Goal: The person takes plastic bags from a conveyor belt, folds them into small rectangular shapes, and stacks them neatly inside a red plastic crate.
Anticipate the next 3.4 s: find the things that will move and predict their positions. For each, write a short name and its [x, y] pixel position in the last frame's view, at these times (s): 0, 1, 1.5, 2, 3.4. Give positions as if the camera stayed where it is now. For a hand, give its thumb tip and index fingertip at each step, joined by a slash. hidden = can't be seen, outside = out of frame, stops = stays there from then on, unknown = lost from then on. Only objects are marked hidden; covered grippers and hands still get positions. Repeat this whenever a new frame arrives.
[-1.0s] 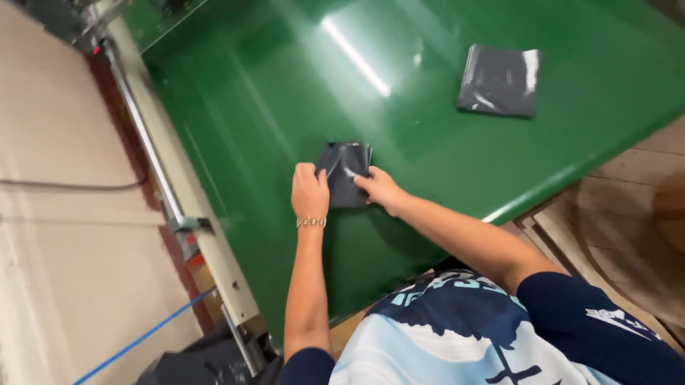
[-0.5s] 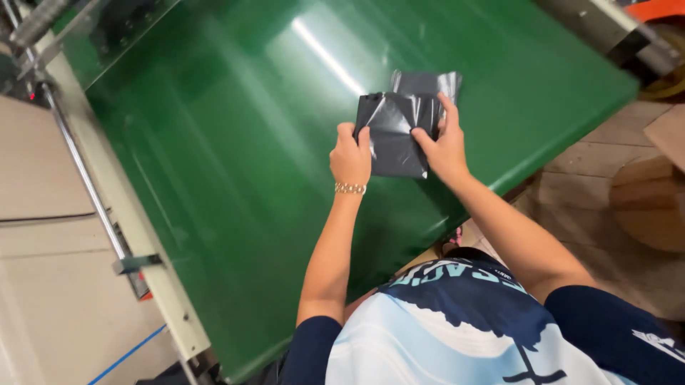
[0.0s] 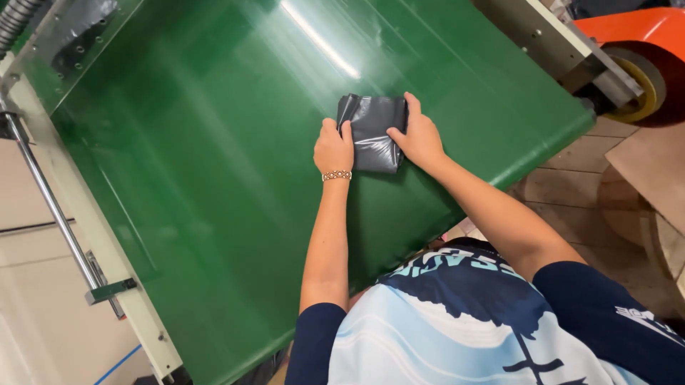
folded black plastic bag: [372, 132] [637, 169] outside hidden hidden
folded black plastic bag: [375, 135] [624, 175] outside hidden hidden
left hand: [349, 123]/[336, 129] [398, 178]/[397, 165] [402, 193]/[404, 187] [376, 243]/[375, 238] [283, 298]/[261, 280]
right hand: [388, 134]/[407, 96] [668, 173]/[682, 163] outside [670, 159]/[672, 163] [344, 233]/[343, 207]

